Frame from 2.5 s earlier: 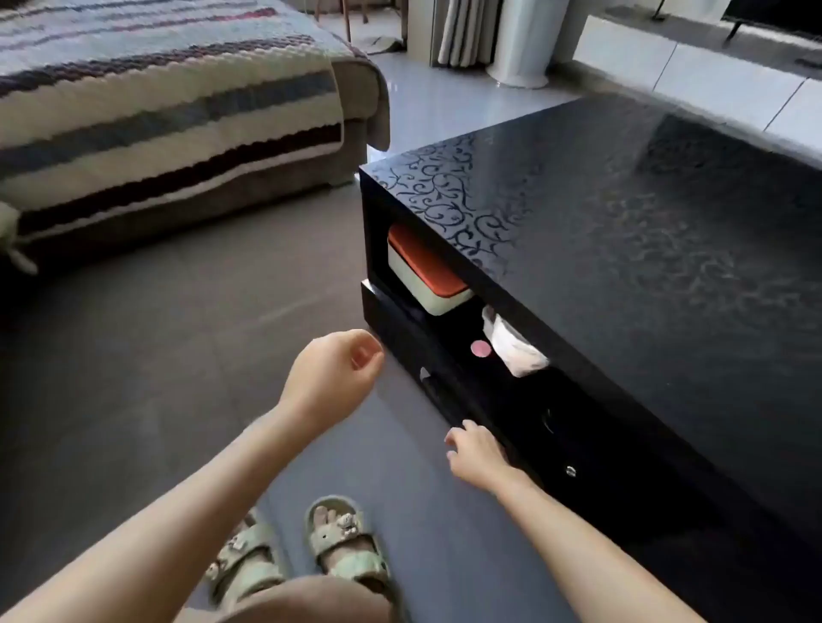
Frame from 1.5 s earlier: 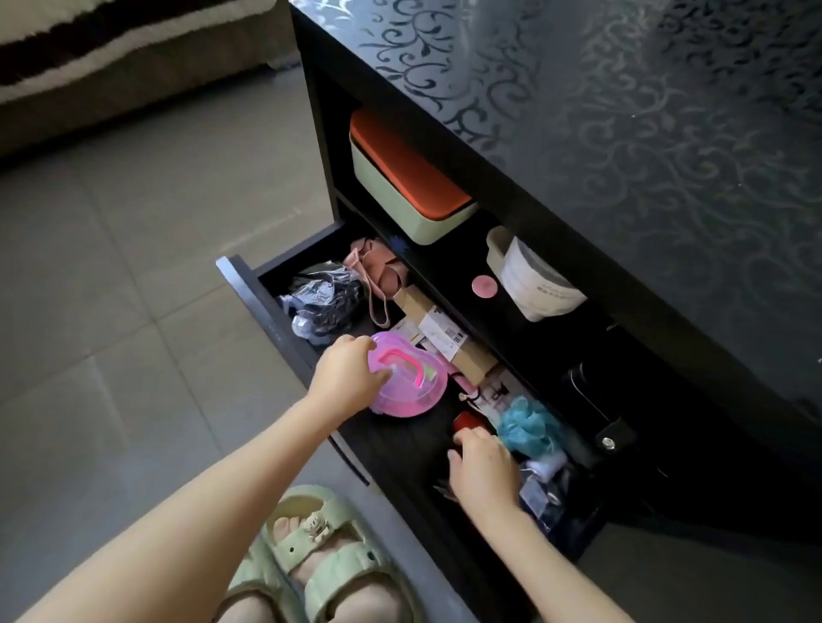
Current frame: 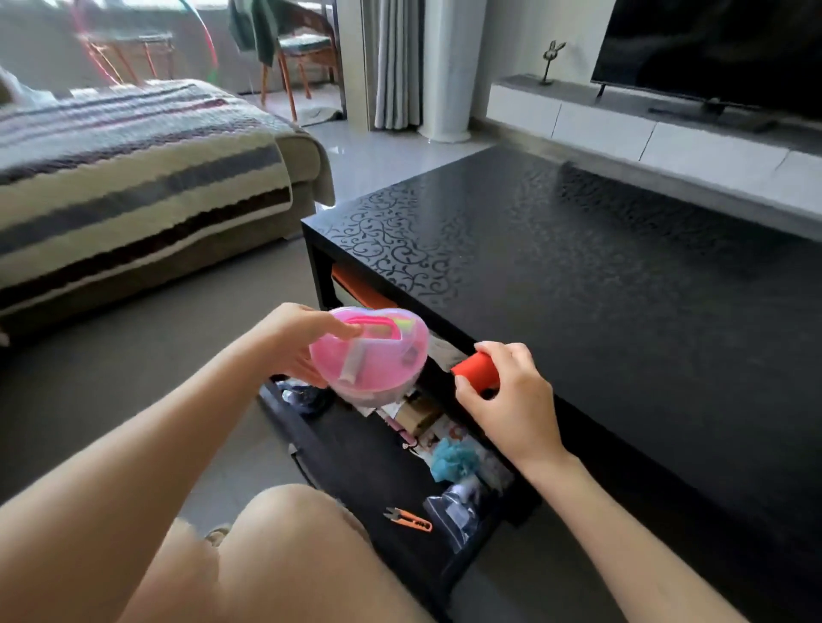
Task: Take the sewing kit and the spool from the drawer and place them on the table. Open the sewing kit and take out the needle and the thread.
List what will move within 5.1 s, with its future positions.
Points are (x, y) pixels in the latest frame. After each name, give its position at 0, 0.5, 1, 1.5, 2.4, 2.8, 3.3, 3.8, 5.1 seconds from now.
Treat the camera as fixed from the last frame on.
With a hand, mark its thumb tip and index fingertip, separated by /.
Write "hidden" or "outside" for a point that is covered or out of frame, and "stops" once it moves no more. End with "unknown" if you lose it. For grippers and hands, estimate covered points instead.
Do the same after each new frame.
pink sewing kit box with clear lid: (370, 355) (466, 333) (518, 308) (535, 298) (528, 293) (525, 305) stops
red thread spool: (477, 372) (605, 366) (628, 325) (642, 323) stops
small green thread spool: hidden (472, 302) (527, 288) hidden hidden (544, 286) (544, 284) (546, 280) (521, 272)
left hand: (363, 341)/(344, 339) (455, 317)/(425, 310) (509, 291)/(492, 288) (511, 288)/(505, 295) (498, 264)/(511, 291) (499, 288)/(506, 275) (487, 295)/(497, 271) (523, 263)/(518, 261) (523, 264)/(521, 269)
right hand: (456, 378)/(471, 350) (590, 362)/(606, 342) (619, 320)/(638, 309) (562, 318)/(579, 267) (525, 284)/(547, 275) (578, 228)/(578, 249) (529, 281)/(532, 281) (545, 268)/(554, 272) (571, 271)/(571, 274)

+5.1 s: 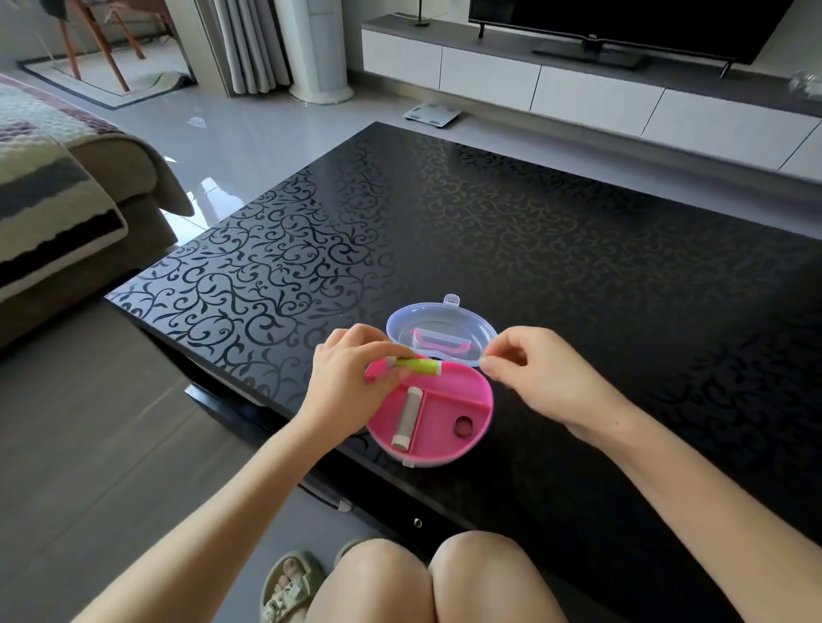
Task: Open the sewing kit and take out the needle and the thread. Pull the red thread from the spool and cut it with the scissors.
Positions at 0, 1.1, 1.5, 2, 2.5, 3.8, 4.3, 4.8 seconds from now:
pink sewing kit box with clear lid: (429, 412) (409, 291) stops
red thread spool: (569, 382) (569, 382) (569, 382) (551, 414) (500, 524) (513, 599) (385, 431) (387, 392)
small green thread spool: (415, 366) (396, 263) stops
sewing needle: (473, 361) (531, 421) (555, 459) stops
length of red thread: hidden hidden hidden hidden hidden (605, 512) (586, 361) (585, 340)
left hand: (414, 361)/(415, 352) (418, 324)/(412, 265) (401, 310)/(374, 265) (483, 399)/(496, 401) (518, 522)/(534, 492) (549, 569)/(587, 530) (412, 414)/(417, 397) (413, 405)/(421, 372)
right hand: (478, 358)/(479, 367) (539, 417)/(535, 420) (575, 430)/(575, 399) (578, 404)/(524, 440) (555, 461)/(488, 515) (711, 386)/(674, 467) (818, 260)/outside (805, 311)/(791, 313)

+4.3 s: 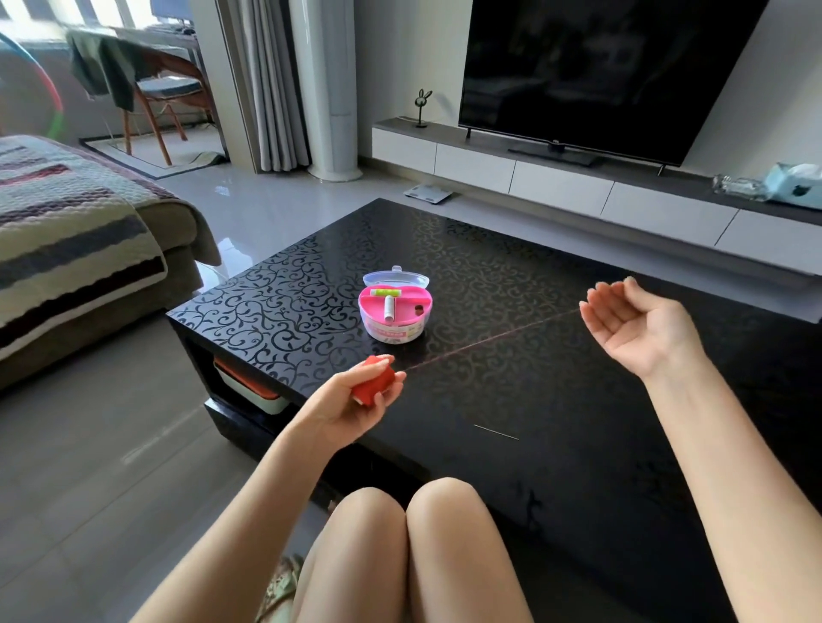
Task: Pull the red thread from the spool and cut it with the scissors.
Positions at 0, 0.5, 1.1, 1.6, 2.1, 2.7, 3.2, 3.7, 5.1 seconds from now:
red thread spool: (372, 382) (378, 366) (320, 325) (391, 330) (403, 343) (371, 359) (364, 366) (318, 354) (381, 410)
length of red thread: (495, 337) (509, 339) (489, 335) (528, 355) (501, 354) (464, 354) (517, 408) (564, 422) (500, 424)
left hand: (390, 369)/(394, 362) (392, 376)/(399, 355) (327, 310)/(326, 314) (407, 327)/(411, 322) (423, 350)/(425, 340) (394, 366)/(392, 348) (375, 359)/(382, 354) (326, 334)/(335, 350) (398, 385)/(405, 396)
right hand: (617, 280)/(613, 283) (655, 326)/(644, 325) (670, 351)/(655, 349) (677, 365)/(692, 342) (449, 358)/(439, 377) (528, 355)/(520, 377) (564, 429)/(561, 455) (608, 490)/(615, 513) (482, 330)/(478, 359)

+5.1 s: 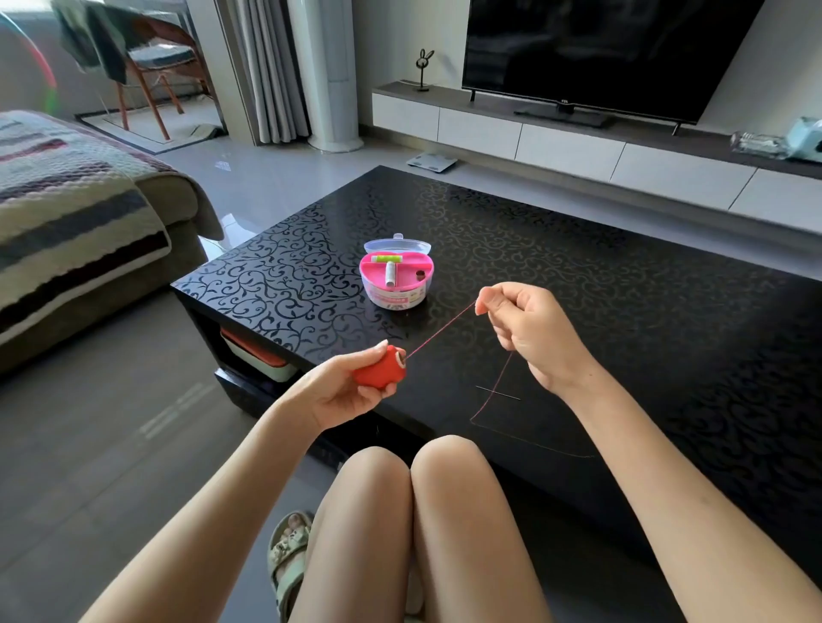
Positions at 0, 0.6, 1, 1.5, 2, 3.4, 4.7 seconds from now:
black drawer: (313, 450) (313, 450) (313, 450) (317, 445) (283, 485) (316, 442) (316, 442)
red thread spool: (380, 367) (306, 341) (286, 364) (262, 368) (258, 366) (286, 371) (371, 324)
orange thread scissors: hidden hidden hidden hidden (361, 491) (376, 393) (658, 350)
length of red thread: (498, 379) (483, 438) (482, 442) (395, 414) (388, 411) (468, 464) (557, 444)
left hand: (397, 343)/(406, 356) (323, 327)/(326, 327) (300, 343)/(300, 347) (275, 354)/(273, 355) (271, 352)/(268, 353) (307, 345)/(313, 352) (393, 300)/(384, 328)
right hand: (480, 287)/(477, 315) (502, 392)/(507, 412) (347, 482)/(335, 477) (322, 486)/(321, 481) (285, 500)/(283, 498) (348, 406)/(360, 351) (651, 358)/(656, 369)

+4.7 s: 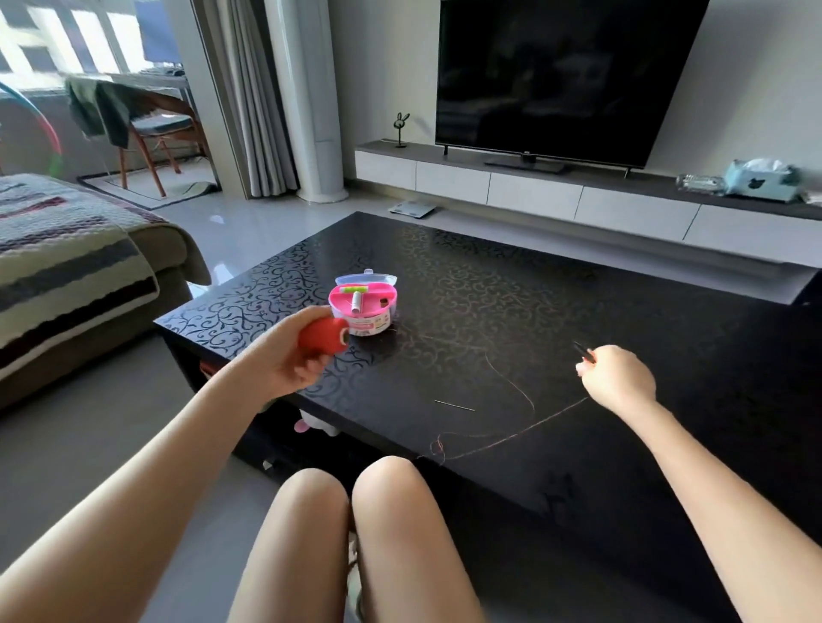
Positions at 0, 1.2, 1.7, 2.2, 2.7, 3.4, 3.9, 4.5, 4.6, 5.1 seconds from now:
red thread spool: (324, 337) (334, 334) (302, 328) (315, 333) (334, 315) (346, 311) (357, 318) (335, 317) (340, 303) (322, 285)
orange thread scissors: (590, 356) (392, 323) (447, 316) (460, 338) (391, 368) (381, 346) (392, 330) (441, 301) (414, 312) (416, 303)
length of red thread: (495, 439) (413, 401) (405, 395) (418, 403) (423, 420) (419, 408) (419, 406) (419, 406) (419, 406) (407, 393)
left hand: (342, 315)/(335, 340) (339, 310)/(360, 332) (313, 301)/(330, 319) (327, 309)/(342, 336) (336, 289)/(358, 321) (343, 284)/(368, 319) (353, 287)/(373, 313) (330, 294)/(346, 319) (339, 280)/(356, 307) (322, 262)/(344, 286)
right hand: (582, 363)/(588, 373) (366, 331)/(370, 342) (421, 333)/(424, 341) (441, 347)/(443, 357) (382, 345)/(356, 373) (374, 327)/(363, 335) (387, 314)/(373, 328) (419, 285)/(414, 302) (387, 316)/(387, 314) (391, 318)/(394, 327)

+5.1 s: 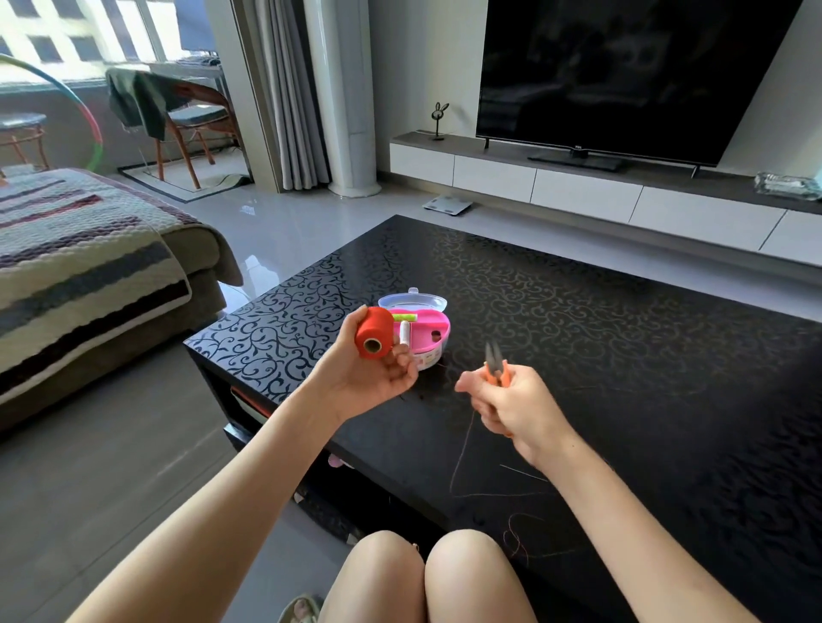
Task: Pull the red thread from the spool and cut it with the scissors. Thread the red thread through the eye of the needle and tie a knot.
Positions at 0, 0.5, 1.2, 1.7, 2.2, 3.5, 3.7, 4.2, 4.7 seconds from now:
red thread spool: (375, 333) (462, 343) (460, 355) (459, 363) stops
sewing needle: (523, 473) (523, 473) (523, 473) (523, 473) (523, 473) (523, 473) (523, 473) (537, 462) (535, 445)
orange thread scissors: (497, 369) (545, 325) (558, 316) (512, 369) (520, 381) stops
length of red thread: (488, 495) (492, 453) (550, 470) (534, 475) (519, 484) (582, 521) (592, 520) (592, 517) (552, 498)
left hand: (376, 305)/(403, 337) (476, 350)/(447, 352) (513, 345)/(523, 358) (452, 367)/(453, 381) (465, 392)/(454, 411) (520, 449)/(524, 455) (538, 455)/(543, 455) (516, 453)/(527, 447) (537, 433)/(546, 434)
right hand: (459, 379)/(463, 391) (513, 335)/(512, 348) (523, 329)/(518, 341) (504, 375)/(505, 382) (441, 394)/(433, 377) (622, 447)/(621, 452) (634, 455)/(635, 461) (609, 446)/(606, 453) (551, 411)/(547, 415)

